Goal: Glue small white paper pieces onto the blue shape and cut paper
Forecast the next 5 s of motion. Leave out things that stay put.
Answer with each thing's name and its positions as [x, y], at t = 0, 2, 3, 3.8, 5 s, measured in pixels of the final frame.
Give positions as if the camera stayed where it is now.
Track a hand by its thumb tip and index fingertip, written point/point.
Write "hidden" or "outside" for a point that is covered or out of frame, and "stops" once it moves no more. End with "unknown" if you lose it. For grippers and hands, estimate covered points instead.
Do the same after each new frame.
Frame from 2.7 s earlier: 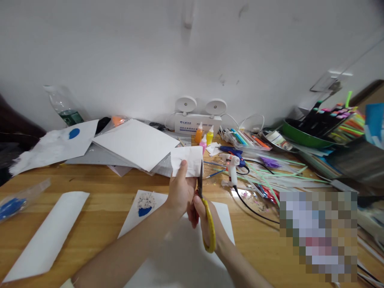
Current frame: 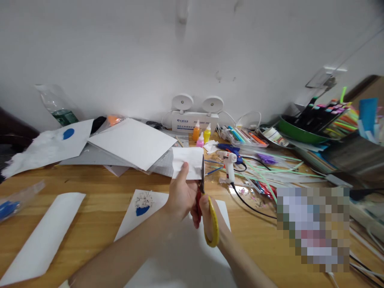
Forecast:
small white tissue sheet: [188, 163] hidden [195, 169] [188, 163] [190, 165]
right hand: [203, 198]/[196, 218] [205, 194]/[199, 213] [209, 191]/[200, 211] [208, 198]/[200, 213] [209, 197]/[203, 214]

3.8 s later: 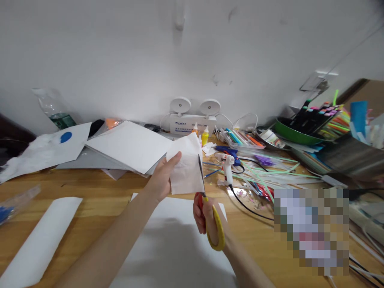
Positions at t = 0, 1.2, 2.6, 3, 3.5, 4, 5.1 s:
small white tissue sheet: [186, 166] [188, 168] [188, 169] [186, 168] [190, 170] [190, 170] [189, 175]
left hand: [180, 153]/[186, 150] [189, 158]/[193, 156] [189, 157]/[195, 160] [186, 156]/[191, 158] [190, 160]/[197, 164] [189, 159]/[198, 161] [190, 159]/[195, 165]
right hand: [206, 201]/[198, 216] [207, 200]/[201, 217] [206, 201]/[201, 218] [207, 201]/[201, 218] [210, 198]/[202, 215] [206, 199]/[202, 216] [209, 204]/[205, 223]

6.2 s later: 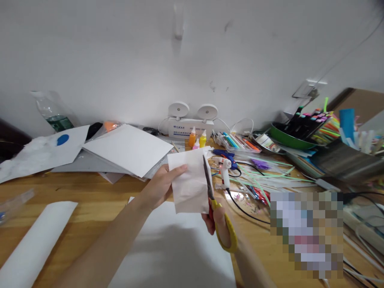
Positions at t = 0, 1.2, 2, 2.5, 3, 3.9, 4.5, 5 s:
scissors with yellow and red handles: [214, 203] [212, 205] [212, 204] [214, 205] [215, 205] [219, 199] [234, 193] [279, 251]
small white tissue sheet: [189, 182] [187, 186] [189, 187] [189, 190] [191, 193] [184, 186] [144, 159] [144, 159]
narrow white paper strip: [208, 163] [205, 164] [208, 167] [209, 169] [210, 170] [204, 221] [204, 221] [228, 207]
left hand: [189, 165]/[193, 166] [187, 165]/[193, 164] [190, 167]/[197, 165] [191, 169]/[198, 168] [193, 169]/[199, 170] [188, 166]/[194, 167] [129, 139]/[111, 124] [224, 242]/[232, 241]
right hand: [212, 210]/[205, 220] [212, 210]/[210, 226] [215, 207]/[208, 221] [218, 210]/[210, 223] [219, 209]/[210, 224] [225, 202]/[210, 216] [237, 191]/[224, 209] [263, 241]/[270, 260]

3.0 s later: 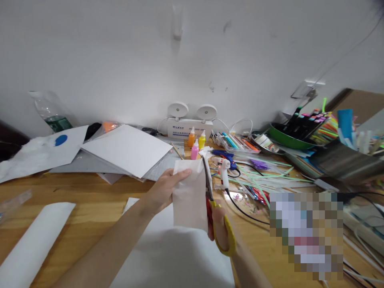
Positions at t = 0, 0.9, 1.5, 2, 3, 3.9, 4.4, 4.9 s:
scissors with yellow and red handles: [213, 206] [217, 200] [232, 194] [277, 252] hidden [244, 244] [252, 241] [236, 209]
small white tissue sheet: [190, 194] [182, 187] [143, 160] [143, 160] [143, 160] [141, 162] [166, 193] [191, 229]
narrow white paper strip: [208, 170] [203, 222] [203, 222] [226, 206] [209, 201] stops
left hand: [191, 170]/[198, 171] [186, 167]/[193, 167] [128, 140]/[109, 125] [223, 243]/[231, 242] [153, 182]/[161, 171] [152, 172]/[154, 163] [164, 181]/[163, 189] [177, 225]/[197, 213]
right hand: [217, 210]/[209, 225] [224, 203]/[209, 217] [236, 192]/[223, 210] [262, 242]/[269, 261] unknown

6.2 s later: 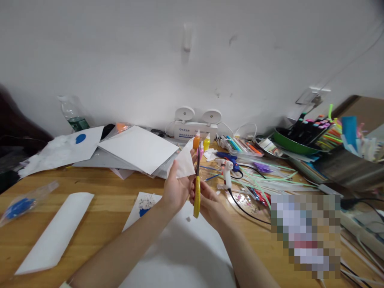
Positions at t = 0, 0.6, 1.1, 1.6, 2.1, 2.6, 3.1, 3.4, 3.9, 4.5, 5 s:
scissors with yellow and red handles: [197, 181] [192, 183] [192, 184] [198, 195] [196, 201] [198, 200] [199, 200] [199, 200] [199, 200] stops
small white tissue sheet: [184, 162] [180, 162] [181, 161] [174, 158] [177, 160] [183, 164] stops
left hand: [179, 160]/[194, 151] [175, 159]/[191, 151] [177, 159]/[192, 151] [171, 154]/[179, 144] [175, 157]/[182, 147] [182, 160]/[191, 151] stops
right hand: [196, 195]/[195, 181] [189, 194]/[190, 187] [187, 197]/[196, 197] [190, 205]/[189, 187] [185, 200]/[183, 199] [188, 202]/[188, 202] [189, 202]/[188, 201] [189, 203]/[191, 208] [188, 201]/[189, 205] [189, 200]/[190, 209] [190, 194]/[190, 208]

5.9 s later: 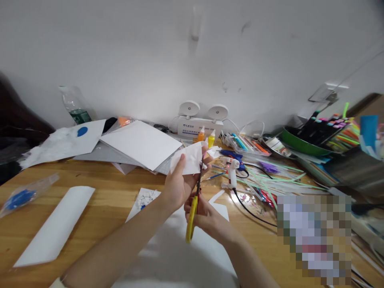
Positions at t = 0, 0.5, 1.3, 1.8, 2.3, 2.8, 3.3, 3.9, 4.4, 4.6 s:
scissors with yellow and red handles: [196, 198] [205, 197] [198, 185] [198, 185] [206, 189] [205, 194] [196, 205] [202, 201] stops
small white tissue sheet: [187, 160] [181, 155] [183, 156] [181, 153] [188, 159] [178, 152] [182, 156] [188, 161] stops
left hand: [187, 154]/[200, 145] [178, 149]/[189, 138] [179, 150]/[192, 141] [177, 146]/[191, 136] [184, 153]/[199, 142] [176, 147]/[186, 138] unknown
right hand: [187, 217]/[187, 201] [192, 208]/[189, 199] [188, 197]/[193, 193] [187, 201]/[196, 191] [197, 200]/[203, 190] [196, 208]/[197, 189] [186, 210]/[185, 204] [191, 208]/[191, 203] stops

